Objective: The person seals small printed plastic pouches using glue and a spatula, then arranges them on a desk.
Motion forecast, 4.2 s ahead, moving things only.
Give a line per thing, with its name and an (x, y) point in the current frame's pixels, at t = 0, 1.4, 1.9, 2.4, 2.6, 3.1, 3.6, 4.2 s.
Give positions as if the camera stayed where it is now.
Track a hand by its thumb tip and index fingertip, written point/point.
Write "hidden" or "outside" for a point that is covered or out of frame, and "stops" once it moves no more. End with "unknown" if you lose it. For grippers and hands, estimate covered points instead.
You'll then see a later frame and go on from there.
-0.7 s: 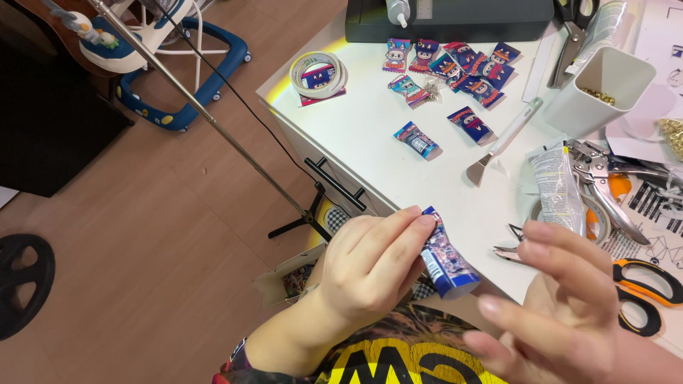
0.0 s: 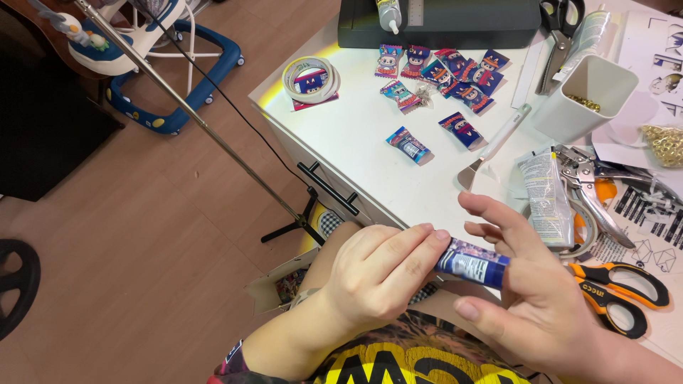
dark blue printed pouch: (467, 262) (448, 277) (456, 276) (451, 264) (453, 260) (456, 262) (462, 262) (453, 260)
left hand: (434, 257)/(443, 236) (422, 282)/(460, 286) (428, 284)/(461, 254) (459, 267)/(450, 254) (453, 258)/(447, 251) (450, 255)/(446, 251) (445, 252)/(438, 252) (438, 250)/(432, 253)
right hand: (464, 305)/(446, 268) (474, 283)/(447, 247) (465, 286)/(461, 260) (466, 272)/(461, 253) (465, 262)/(456, 245) (467, 260)/(467, 250) (474, 254)/(473, 248) (463, 246)/(462, 247)

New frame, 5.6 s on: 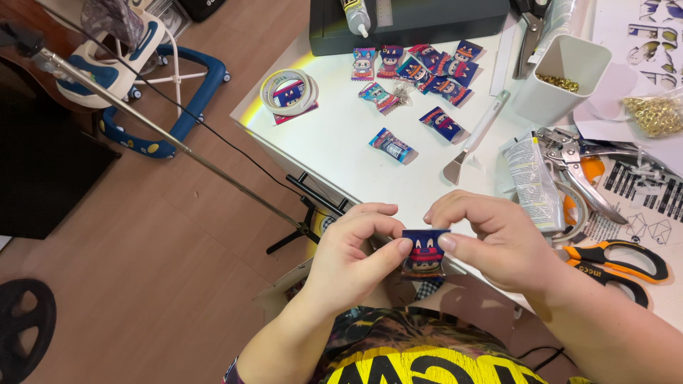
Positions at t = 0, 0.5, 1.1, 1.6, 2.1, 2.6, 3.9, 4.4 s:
dark blue printed pouch: (425, 254) (432, 264) (423, 265) (427, 268) (440, 290) (444, 322) (423, 221) (418, 214)
left hand: (406, 244)/(404, 240) (420, 256)/(416, 259) (414, 240)/(411, 251) (421, 263)/(417, 268) (427, 294)/(421, 293) (447, 331)/(430, 314) (407, 206)/(404, 208) (420, 212)/(410, 199)
right hand: (441, 239)/(436, 237) (431, 253)/(430, 260) (432, 247)/(435, 256) (431, 264)/(432, 264) (454, 301)/(451, 291) (460, 326)/(456, 314) (429, 203)/(429, 198) (425, 211)/(427, 205)

